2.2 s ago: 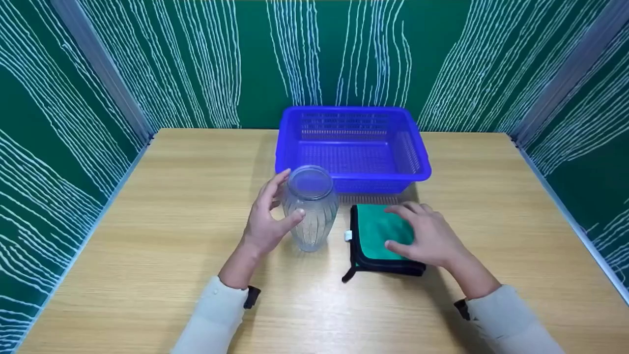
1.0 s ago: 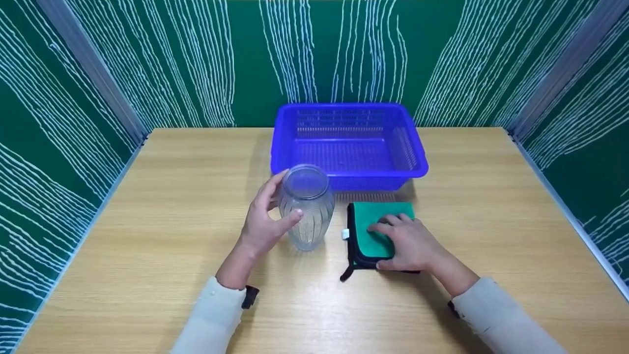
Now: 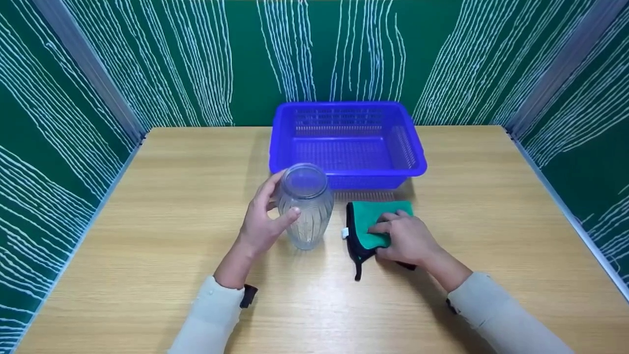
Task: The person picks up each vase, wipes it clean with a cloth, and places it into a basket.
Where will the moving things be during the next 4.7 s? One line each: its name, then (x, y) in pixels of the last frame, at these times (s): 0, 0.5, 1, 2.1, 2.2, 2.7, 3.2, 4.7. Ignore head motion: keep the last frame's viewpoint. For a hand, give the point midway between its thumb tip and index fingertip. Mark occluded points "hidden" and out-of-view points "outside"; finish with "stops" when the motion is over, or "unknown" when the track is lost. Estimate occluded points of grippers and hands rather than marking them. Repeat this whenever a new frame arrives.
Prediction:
green cloth with black trim: (377, 232) (377, 231) (379, 222) (373, 194) (370, 192) (350, 200) (339, 203) (327, 209)
right hand: (385, 238) (387, 234) (394, 221) (393, 191) (390, 189) (364, 200) (351, 202) (343, 189)

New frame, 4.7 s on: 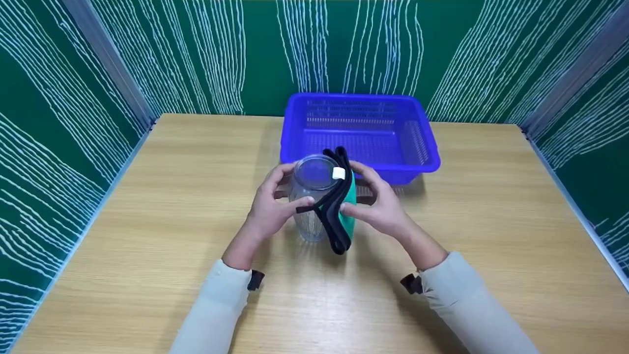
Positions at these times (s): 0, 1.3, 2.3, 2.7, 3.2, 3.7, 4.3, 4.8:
green cloth with black trim: (338, 202) (339, 203) (341, 204) (340, 204) (341, 206) (339, 211) (338, 215) (339, 220)
right hand: (356, 182) (349, 179) (350, 184) (351, 183) (352, 186) (352, 190) (353, 195) (352, 201)

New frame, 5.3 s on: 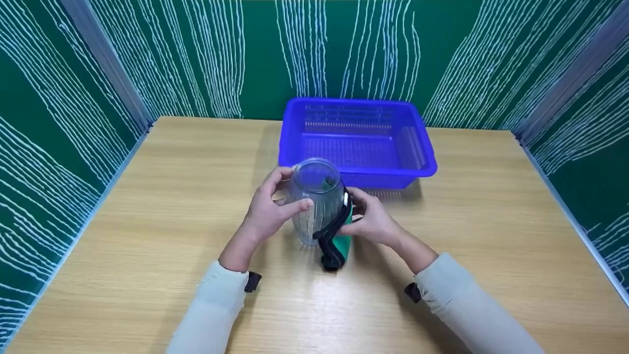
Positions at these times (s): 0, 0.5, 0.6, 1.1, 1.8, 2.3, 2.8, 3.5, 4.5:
green cloth with black trim: (336, 232) (337, 236) (337, 236) (337, 239) (336, 240) (339, 235) (337, 224) (339, 216) (338, 204)
right hand: (348, 209) (346, 215) (344, 216) (344, 221) (342, 221) (345, 216) (348, 210) (350, 200) (347, 181)

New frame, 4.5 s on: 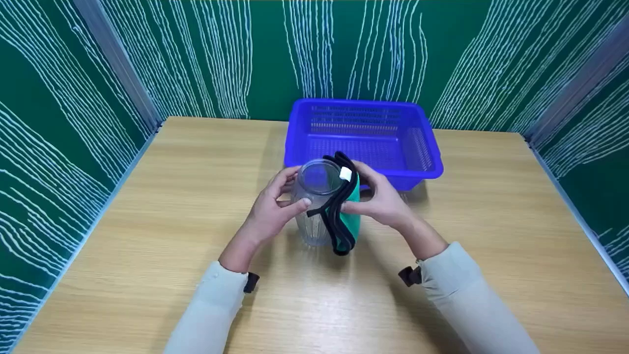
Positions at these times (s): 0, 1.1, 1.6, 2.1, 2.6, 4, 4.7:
green cloth with black trim: (343, 205) (344, 206) (344, 208) (345, 212) (343, 220) (343, 237) (343, 237)
right hand: (352, 182) (352, 187) (353, 191) (353, 197) (352, 202) (346, 219) (347, 220)

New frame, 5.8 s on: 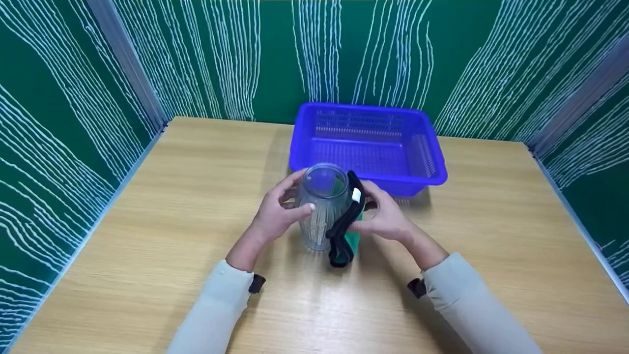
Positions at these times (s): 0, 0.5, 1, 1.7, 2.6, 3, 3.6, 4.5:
green cloth with black trim: (347, 221) (348, 209) (348, 211) (349, 218) (346, 241) (346, 242) (345, 244) (346, 226)
right hand: (358, 203) (357, 186) (357, 189) (359, 201) (352, 223) (350, 225) (349, 227) (355, 209)

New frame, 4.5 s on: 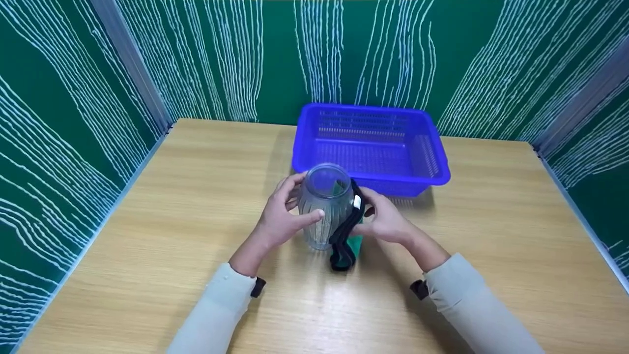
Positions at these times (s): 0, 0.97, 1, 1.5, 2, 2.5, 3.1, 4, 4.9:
green cloth with black trim: (348, 226) (351, 211) (351, 210) (350, 209) (352, 210) (352, 214) (348, 226) (348, 241) (348, 242)
right hand: (357, 209) (361, 190) (360, 189) (358, 187) (360, 191) (360, 199) (359, 209) (353, 225) (350, 224)

